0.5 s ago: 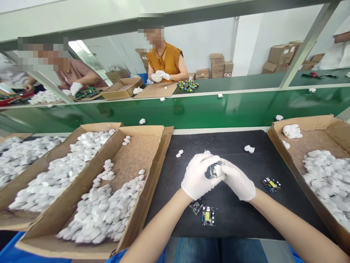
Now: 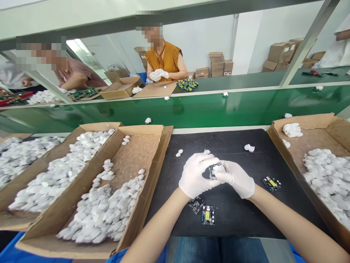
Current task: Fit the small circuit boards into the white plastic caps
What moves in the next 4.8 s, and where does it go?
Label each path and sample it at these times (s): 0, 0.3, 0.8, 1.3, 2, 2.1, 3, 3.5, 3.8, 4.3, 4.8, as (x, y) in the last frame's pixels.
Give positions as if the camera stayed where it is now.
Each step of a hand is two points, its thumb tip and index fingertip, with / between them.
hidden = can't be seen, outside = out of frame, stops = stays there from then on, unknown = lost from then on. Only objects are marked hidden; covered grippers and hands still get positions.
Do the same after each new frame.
white plastic cap: (219, 169) (218, 169) (219, 171) (217, 171) (215, 167) (216, 167) (213, 173) (215, 173) (215, 176) (212, 175) (210, 176)
left hand: (223, 175)/(220, 161) (223, 175)/(221, 161) (223, 177)/(222, 163) (223, 179)/(224, 165) (219, 172)/(219, 158) (222, 176)/(222, 159) (222, 176)/(221, 166) (223, 180)/(223, 164) (227, 183)/(225, 166) (226, 188)/(221, 164) (215, 170)/(221, 168)
right hand: (213, 173)/(217, 174) (213, 172)/(218, 176) (215, 176)/(222, 178) (214, 174)/(218, 179) (218, 170)/(213, 174) (220, 170)/(211, 173) (217, 172)/(209, 179) (219, 167)/(210, 178) (213, 170)/(215, 183) (218, 174)/(207, 181) (212, 176)/(205, 174)

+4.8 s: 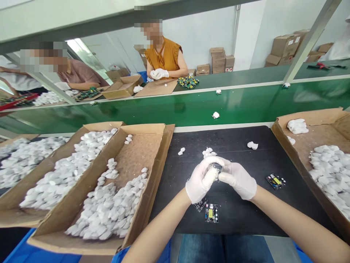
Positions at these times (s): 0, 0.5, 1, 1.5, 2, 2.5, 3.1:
left hand: (219, 169)/(224, 167) (216, 166)/(224, 166) (228, 179)/(223, 160) (230, 183)/(227, 165) (232, 185)/(229, 165) (229, 185)/(228, 164) (224, 175)/(225, 164)
right hand: (216, 174)/(208, 172) (217, 172)/(214, 177) (220, 167)/(214, 177) (215, 173)/(219, 179) (214, 172)/(215, 180) (213, 176)/(215, 182) (213, 172)/(215, 178)

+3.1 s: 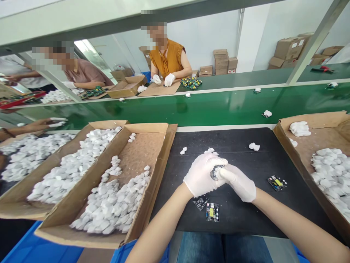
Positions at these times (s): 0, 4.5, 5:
left hand: (226, 175)/(227, 164) (210, 164)/(209, 155) (210, 163)/(209, 156)

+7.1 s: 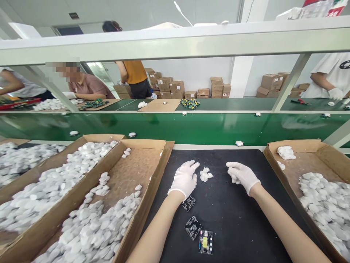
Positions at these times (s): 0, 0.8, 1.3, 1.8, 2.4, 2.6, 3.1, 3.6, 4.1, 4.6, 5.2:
black circuit board with yellow transformer: (206, 242) (206, 242) (206, 242) (206, 242) (206, 242) (206, 242) (210, 237) (214, 204) (206, 180) (208, 185) (214, 183)
white plastic cap: hidden hidden (246, 169) (235, 173) (215, 181) (213, 184) (226, 170) (224, 170) (221, 176) (215, 187) (220, 185)
white plastic cap: hidden hidden hidden (189, 170) (210, 182) (210, 184) hidden hidden hidden hidden hidden
left hand: (194, 174)/(199, 165) (192, 169)/(195, 167) (191, 169)/(194, 167) (192, 168)/(192, 167) (213, 184)/(212, 184) (214, 187)/(212, 182) (213, 246)/(224, 219) (218, 215)/(221, 199) (211, 184)/(210, 171) (215, 186)/(213, 173) (220, 195)/(217, 174)
right hand: (230, 168)/(227, 165) (242, 171)/(239, 170) (246, 170)/(241, 171) (233, 167)/(229, 163) (211, 186)/(210, 187) (211, 186)/(212, 190) (227, 165)/(221, 163) (226, 170)/(223, 166) (220, 178)/(220, 168) (212, 189)/(209, 182) (215, 186)/(216, 171)

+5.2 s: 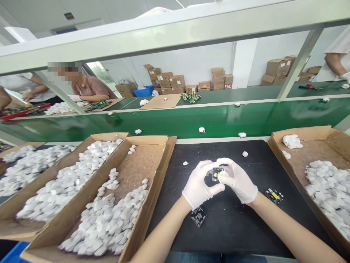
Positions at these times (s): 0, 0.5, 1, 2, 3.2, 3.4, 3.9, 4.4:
black circuit board with yellow transformer: (217, 175) (216, 178) (216, 181) (214, 183) (214, 181) (214, 180) (216, 181) (217, 182)
white plastic cap: (222, 176) (221, 180) (220, 181) (220, 183) (218, 180) (218, 178) (220, 179) (221, 180)
left hand: (223, 186)/(219, 166) (223, 186)/(217, 168) (225, 187)/(217, 173) (221, 186)/(216, 175) (221, 185)/(218, 171) stops
right hand: (217, 177)/(218, 163) (221, 174)/(210, 171) (222, 172)/(211, 170) (217, 180)/(207, 171) (217, 179)/(208, 171) (215, 181)/(209, 171) (215, 183)/(209, 175) (215, 183)/(209, 177)

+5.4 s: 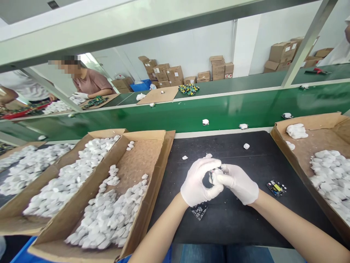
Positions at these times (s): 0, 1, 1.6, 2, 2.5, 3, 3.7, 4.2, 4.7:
left hand: (223, 184)/(220, 163) (219, 176)/(221, 163) (224, 181)/(223, 163) (220, 177)/(222, 165) (226, 187)/(225, 169) (226, 184)/(221, 167) (226, 188)/(223, 164) (225, 186)/(222, 164) (219, 176)/(221, 164)
right hand: (213, 178)/(215, 181) (213, 179)/(214, 177) (214, 174)/(215, 174) (214, 177)/(211, 176) (212, 176)/(215, 182) (215, 177)/(216, 180) (214, 172)/(216, 179) (214, 179)/(214, 179) (213, 180)/(212, 177)

